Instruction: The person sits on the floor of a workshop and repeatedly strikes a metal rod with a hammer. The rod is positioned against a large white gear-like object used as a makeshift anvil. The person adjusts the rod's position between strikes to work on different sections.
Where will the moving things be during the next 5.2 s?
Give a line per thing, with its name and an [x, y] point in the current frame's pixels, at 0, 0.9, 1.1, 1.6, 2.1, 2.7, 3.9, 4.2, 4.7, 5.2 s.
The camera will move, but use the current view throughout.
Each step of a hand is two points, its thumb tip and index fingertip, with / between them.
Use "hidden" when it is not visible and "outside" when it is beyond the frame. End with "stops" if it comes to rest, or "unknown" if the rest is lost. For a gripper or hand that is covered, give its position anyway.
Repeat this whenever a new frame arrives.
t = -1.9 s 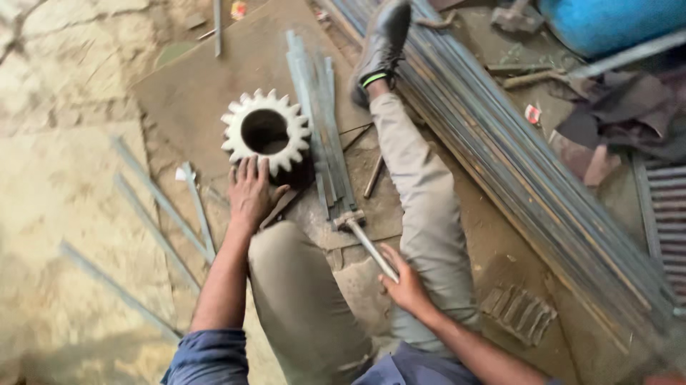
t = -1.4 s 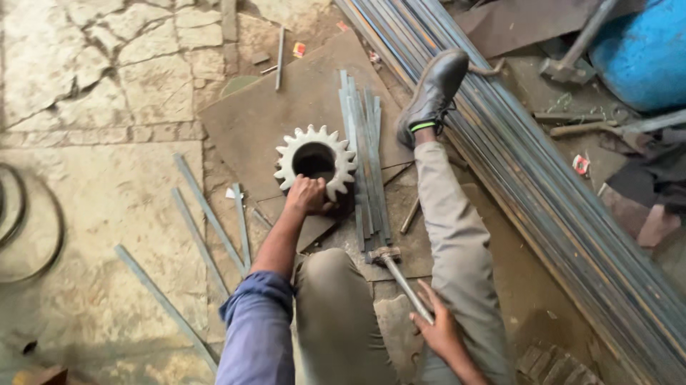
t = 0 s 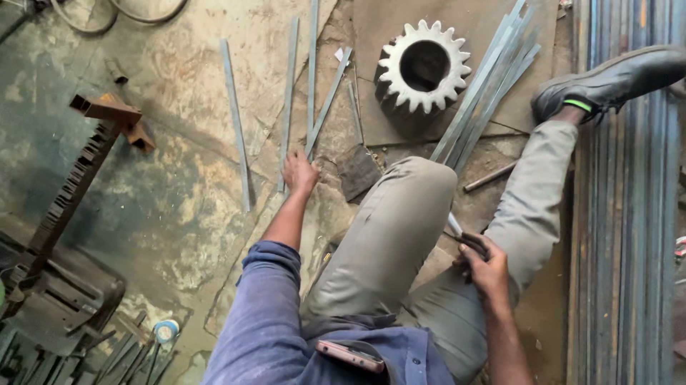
hammer with metal handle: [454, 226] [453, 210] [443, 213] [439, 215] [443, 220] [420, 243] [439, 87] [498, 72] [437, 92] [431, 132]
flat grey metal strip: [328, 102] [369, 86] [413, 67] [441, 61] [469, 36] [447, 48] [424, 67] [420, 67] [412, 71] [454, 40]
left hand: [316, 164]/[301, 152] [342, 150]/[337, 153] [370, 128]/[368, 127] [410, 95]/[419, 106] [458, 59]/[470, 69] [437, 65]/[461, 78] [392, 100]/[390, 103] [382, 116]/[375, 117] [381, 126]/[373, 129] [437, 64]/[446, 79]
right hand: [461, 247]/[462, 235] [444, 235]/[447, 226] [438, 240]/[442, 231] [437, 239]/[439, 231] [443, 243]/[450, 228] [420, 238]/[411, 240] [447, 128]/[456, 123] [488, 118]/[490, 103] [441, 141]/[448, 136] [435, 170]/[443, 169]

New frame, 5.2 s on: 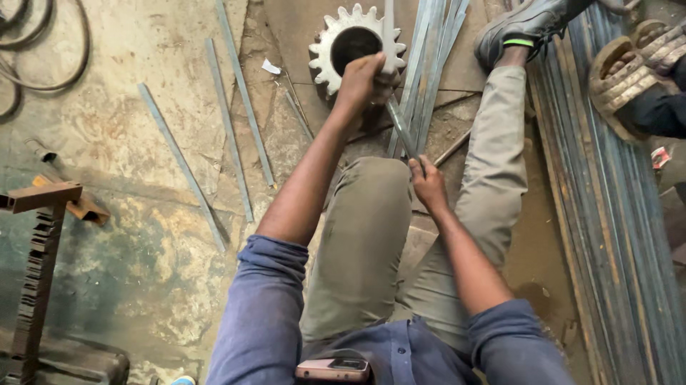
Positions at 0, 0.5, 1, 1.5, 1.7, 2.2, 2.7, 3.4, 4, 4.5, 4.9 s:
hammer with metal handle: [398, 120] [399, 126] [430, 105] [417, 54] [407, 53] [397, 53] [615, 30] [559, 48] [448, 133] [441, 143] [441, 152]
flat grey metal strip: [389, 27] [413, 8] [358, 52] [349, 70] [345, 80] [336, 77] [331, 75] [323, 80] outside [322, 73] [348, 57]
left hand: [380, 55]/[394, 68] [405, 22]/[424, 34] [334, 117]/[328, 111] [308, 146]/[310, 136] [304, 149]/[307, 142] [298, 147]/[301, 142] [298, 152]/[291, 153] [300, 160]/[293, 161] [289, 112]/[296, 123] [297, 109]/[303, 128] [332, 123]/[327, 120]
right hand: [411, 160]/[420, 154] [413, 158]/[402, 176] [443, 159]/[428, 177] [432, 105]/[423, 114] [425, 105]/[424, 125] [414, 96]/[421, 102] [604, 54]/[566, 70] [555, 69]/[525, 86] [451, 137]/[430, 155] [439, 145]/[423, 165] [441, 154]/[423, 172]

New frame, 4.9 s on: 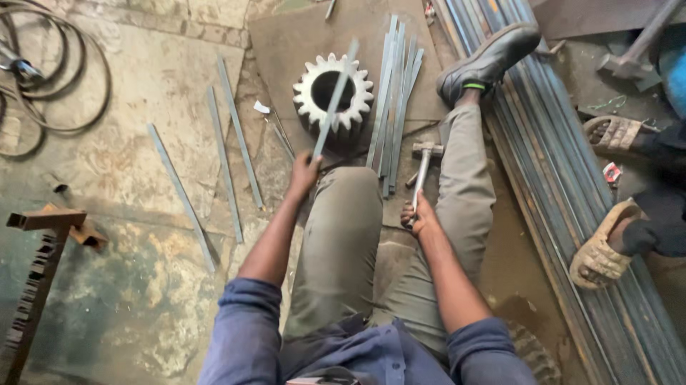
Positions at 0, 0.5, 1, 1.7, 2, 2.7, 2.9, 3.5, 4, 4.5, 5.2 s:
hammer with metal handle: [421, 179] [422, 180] [422, 177] [421, 138] [418, 90] [433, 69] [393, 99] [388, 114] [424, 164] [441, 164] [436, 175]
flat grey metal strip: [336, 99] [336, 83] [352, 58] [343, 94] [351, 99] [344, 139] [337, 147] [331, 156] [328, 143] [305, 132] [318, 111]
left hand: [322, 154]/[318, 152] [333, 107]/[340, 102] [350, 65]/[371, 75] [331, 146]/[328, 150] [324, 156]/[321, 160] [314, 197]/[311, 214] [304, 210]/[303, 227] [298, 218]/[297, 236] [288, 231]/[289, 238] [283, 194]/[277, 192] [312, 187]/[300, 177]
right hand: [421, 181]/[406, 198] [421, 186]/[407, 202] [422, 189]/[410, 204] [421, 185]/[413, 201] [419, 144]/[413, 152] [422, 121]/[416, 123] [402, 137]/[404, 151] [405, 144]/[406, 162] [413, 171]/[415, 187] [425, 169]/[425, 171] [457, 180]/[443, 180]

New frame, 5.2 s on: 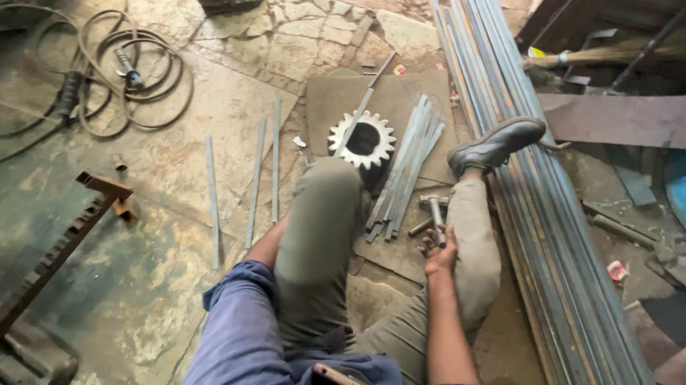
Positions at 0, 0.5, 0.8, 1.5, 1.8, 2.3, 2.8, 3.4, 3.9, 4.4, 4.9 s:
hammer with metal handle: [436, 218] [447, 203] [453, 193] [451, 187] [453, 190] [457, 189] [445, 202] [432, 184] [416, 151] [422, 142] [470, 110]
flat grey metal strip: [346, 139] [346, 130] [346, 136] [347, 135] [361, 123] [379, 97] [381, 117] [396, 134] [399, 138] [384, 155] [370, 164]
left hand: [323, 201]/[315, 192] [324, 204]/[313, 193] [317, 205]/[307, 196] [313, 180]/[320, 187] [354, 162]/[357, 168] [383, 113]/[399, 119] [378, 129]/[388, 133] [367, 171]/[364, 176] [368, 174]/[367, 183] [357, 185]/[355, 194] [331, 206]/[329, 216]
right hand: [453, 227]/[442, 225] [476, 193]/[458, 188] [474, 177]/[460, 177] [495, 188]/[468, 185] [492, 198]/[469, 193] [492, 199]/[473, 194] [455, 205]/[448, 201] [422, 211]/[417, 215] [420, 179]/[420, 185] [427, 172]/[423, 180] [462, 139]/[454, 139]

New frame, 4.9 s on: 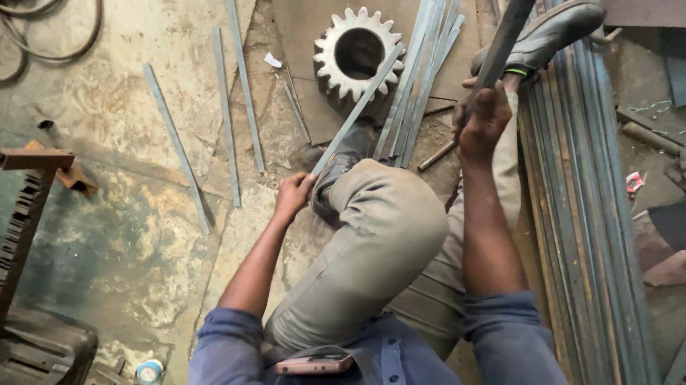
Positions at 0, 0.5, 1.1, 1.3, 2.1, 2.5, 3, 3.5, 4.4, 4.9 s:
hammer with metal handle: [501, 48] [437, 102] [444, 138] [443, 135] [443, 131] [445, 131] [445, 135] [462, 98] [429, 57] [485, 41]
flat grey metal strip: [355, 113] [344, 119] [386, 33] [366, 61] outside outside [404, 16] [374, 59] [355, 98] [346, 112]
left hand: [313, 175]/[313, 184] [307, 177]/[305, 181] [347, 99]/[346, 109] [329, 129]/[328, 139] [391, 28]/[417, 30] [399, 12]/[417, 28] [392, 18]/[423, 40] [346, 116]/[339, 122] [294, 172]/[292, 169] [299, 178]/[294, 194]
right hand: [485, 98]/[472, 92] [438, 140]/[428, 148] [436, 158]/[429, 170] [435, 160]/[428, 170] [435, 163]/[430, 173] [437, 164]/[431, 174] [437, 164]/[434, 177] [452, 153]/[441, 154] [439, 107]/[436, 109] [474, 87]/[466, 87]

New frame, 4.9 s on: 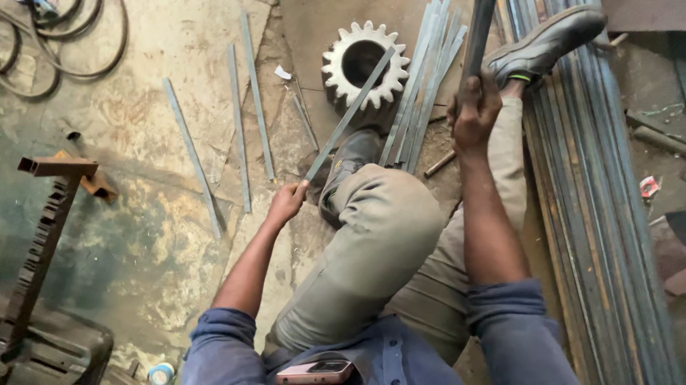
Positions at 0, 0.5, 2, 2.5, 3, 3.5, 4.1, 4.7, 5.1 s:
hammer with metal handle: [478, 37] [416, 84] [411, 137] [431, 93] [433, 74] [441, 66] [434, 100] [525, 152] [493, 125]
flat grey metal strip: [349, 115] [347, 112] [387, 65] [386, 76] [373, 96] [366, 109] [352, 129] [279, 95] [252, 75]
left hand: [306, 182]/[302, 197] [309, 183]/[308, 201] [386, 87]/[396, 93] [362, 117]/[363, 129] [340, 152]/[340, 164] [322, 180]/[321, 192] [320, 191]/[315, 205] [289, 104]/[288, 106] [261, 93]/[253, 87]
right hand: [469, 82]/[463, 83] [417, 120]/[417, 124] [427, 157]/[420, 182] [434, 141]/[427, 158] [437, 123]/[428, 140] [451, 112]/[437, 131] [434, 141]/[426, 160] [541, 150]/[514, 145] [496, 154]/[475, 143]

